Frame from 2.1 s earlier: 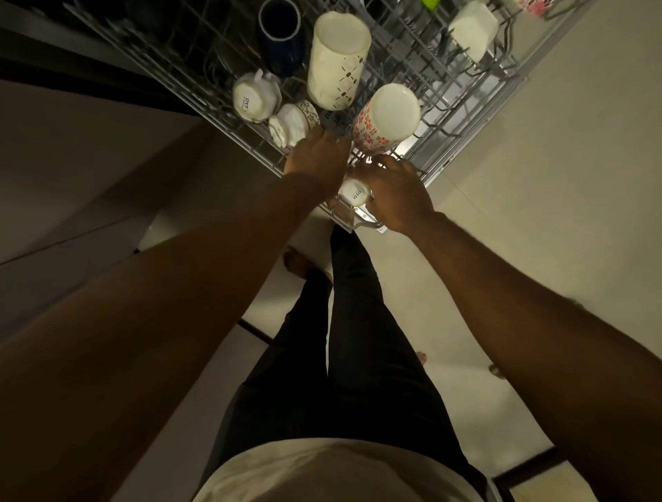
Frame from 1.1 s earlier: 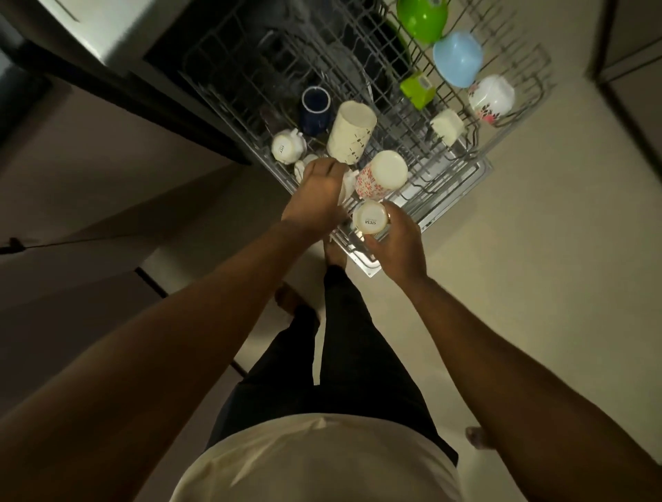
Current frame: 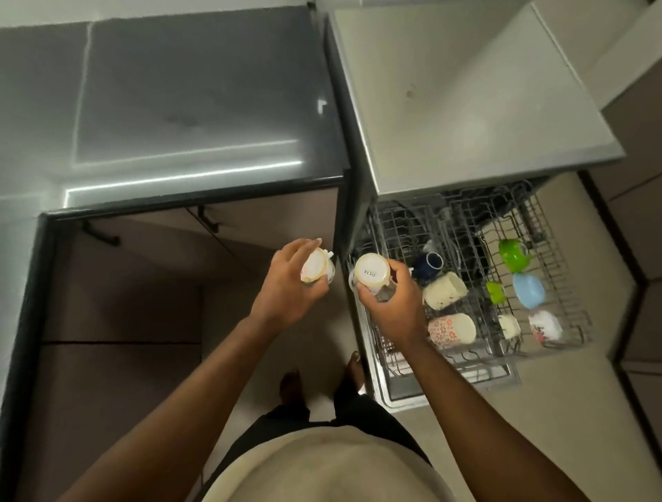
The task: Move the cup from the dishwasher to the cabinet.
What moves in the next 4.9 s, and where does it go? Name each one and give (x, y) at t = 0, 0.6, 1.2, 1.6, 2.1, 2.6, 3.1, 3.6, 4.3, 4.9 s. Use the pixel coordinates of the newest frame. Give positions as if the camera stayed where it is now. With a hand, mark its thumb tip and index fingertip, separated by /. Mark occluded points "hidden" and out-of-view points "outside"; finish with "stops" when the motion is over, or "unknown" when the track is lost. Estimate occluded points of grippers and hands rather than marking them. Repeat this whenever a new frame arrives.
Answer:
small white cup with floral border: (318, 267) (199, 212) (61, 103) outside hidden hidden hidden hidden outside outside
small white cup with blue flower: (372, 275) (278, 208) (164, 79) outside outside hidden hidden hidden outside outside
left hand: (325, 280)/(318, 241) (223, 216)/(181, 169) (62, 77)/(16, 32) outside unknown
right hand: (357, 286)/(381, 263) (268, 214)/(285, 185) (143, 68)/(174, 36) outside outside unknown

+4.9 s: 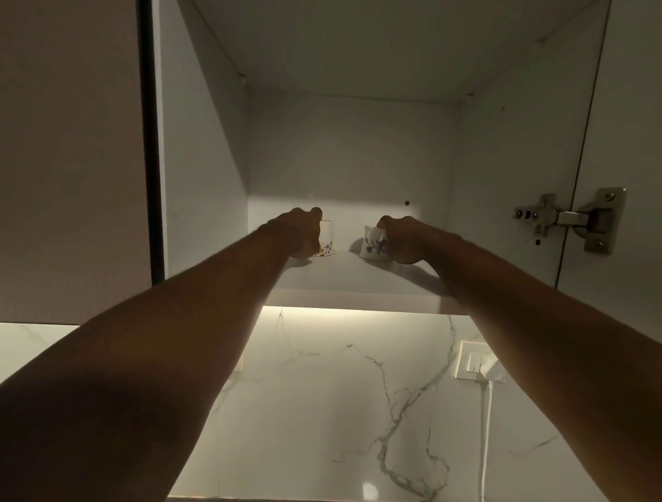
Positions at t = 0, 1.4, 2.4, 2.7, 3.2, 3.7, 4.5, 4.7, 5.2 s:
left hand: (310, 246)/(313, 221) (371, 312)/(339, 235) unknown
right hand: (386, 245)/(385, 227) (461, 297)/(468, 241) unknown

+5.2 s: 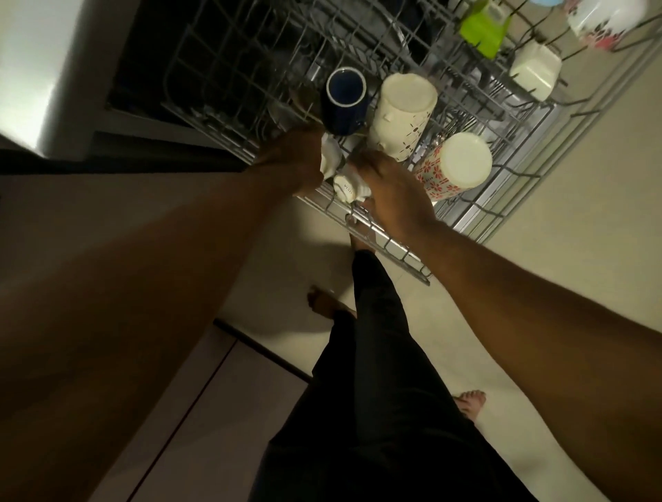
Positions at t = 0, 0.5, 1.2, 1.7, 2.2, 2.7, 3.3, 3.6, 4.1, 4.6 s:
round white cup with orange flower: (328, 154) (329, 155) (325, 185) (248, 315) outside outside hidden hidden hidden hidden
white footed cup with patterned band: (353, 183) (370, 192) (418, 190) (391, 296) outside outside hidden hidden hidden hidden
left hand: (318, 174)/(321, 134) (328, 177)/(324, 124) (349, 218)/(317, 161) (234, 297)/(263, 262) outside/(32, 455) outside unknown
right hand: (368, 200)/(356, 160) (372, 213)/(380, 169) (408, 197)/(427, 170) (400, 287)/(382, 242) (208, 465)/(191, 437) unknown

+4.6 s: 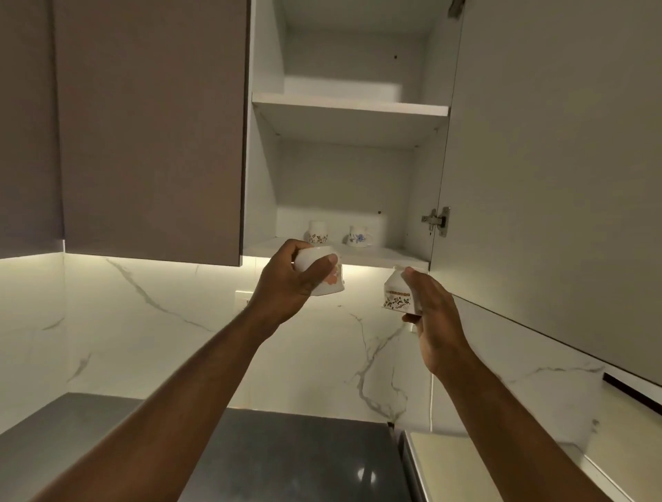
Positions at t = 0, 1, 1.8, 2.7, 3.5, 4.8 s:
round white cup with orange flower: (322, 270) (329, 238) (341, 238) (338, 240) (340, 238) hidden
white footed cup with patterned band: (401, 291) (386, 242) (385, 244) (384, 243) (386, 242) hidden
left hand: (335, 255)/(315, 250) (340, 231)/(331, 222) (350, 240)/(341, 228) (345, 247)/(324, 225) (341, 266)/(326, 241) outside
right hand: (409, 272)/(405, 270) (375, 229)/(383, 234) (371, 238)/(388, 243) (377, 247)/(389, 246) (384, 263)/(395, 251) outside

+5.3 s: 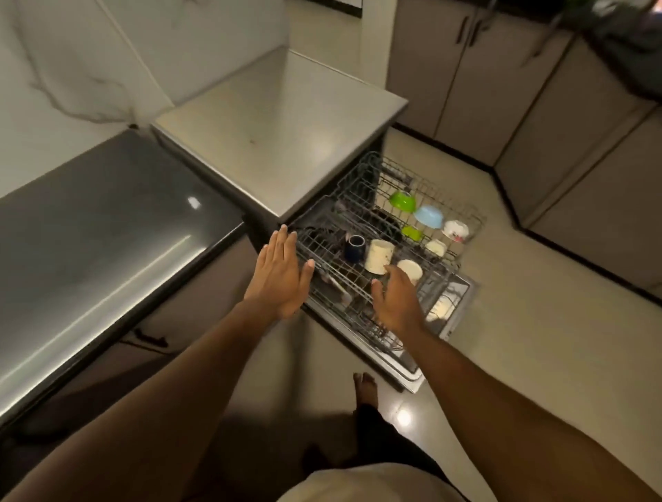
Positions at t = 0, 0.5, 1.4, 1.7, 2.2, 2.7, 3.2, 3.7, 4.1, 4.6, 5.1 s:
cream mug with lattice pattern: (380, 256) (380, 256) (380, 256) (385, 253) (380, 259) (386, 253) (370, 258) (323, 272) (245, 288) (94, 293) outside
white mug with red flowers: (408, 273) (408, 273) (408, 273) (409, 268) (407, 271) (415, 265) (418, 269) (385, 277) (314, 277) (194, 256) outside
left hand: (309, 257)/(291, 229) (363, 257)/(352, 230) (383, 273)/(379, 243) (384, 263)/(380, 236) (387, 265)/(375, 248) (390, 263)/(384, 239) (379, 258)/(360, 240) (328, 253)/(325, 256) (243, 269)/(241, 265) (77, 271)/(76, 258) outside
right hand: (375, 278)/(386, 268) (421, 286)/(433, 278) (416, 281)/(427, 278) (402, 276)/(422, 267) (395, 276)/(418, 268) (403, 272)/(425, 266) (414, 260)/(419, 263) (386, 259)/(384, 263) (313, 258)/(311, 259) (182, 232)/(193, 233) outside

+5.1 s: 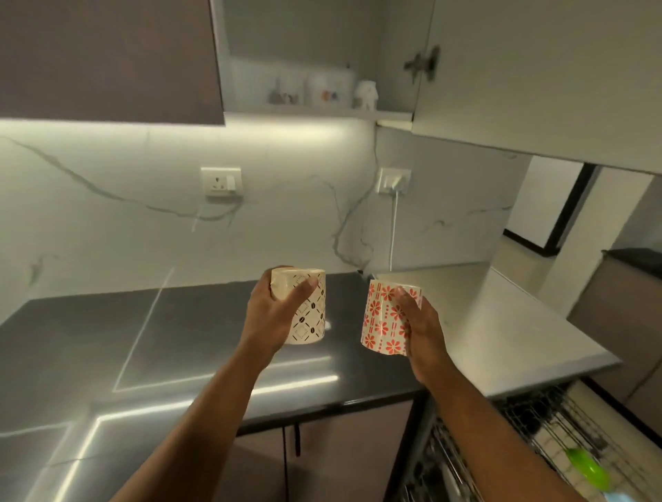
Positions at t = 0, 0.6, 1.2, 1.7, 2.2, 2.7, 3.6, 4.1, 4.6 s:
cream mug with lattice pattern: (301, 305) (286, 137) outside outside outside outside outside outside outside
white mug with red flowers: (391, 317) (387, 145) outside outside outside outside outside outside outside
left hand: (318, 282)/(301, 273) (302, 104)/(282, 107) outside outside outside outside outside outside outside
right hand: (396, 295)/(389, 290) (392, 109)/(383, 126) outside outside outside outside outside outside outside

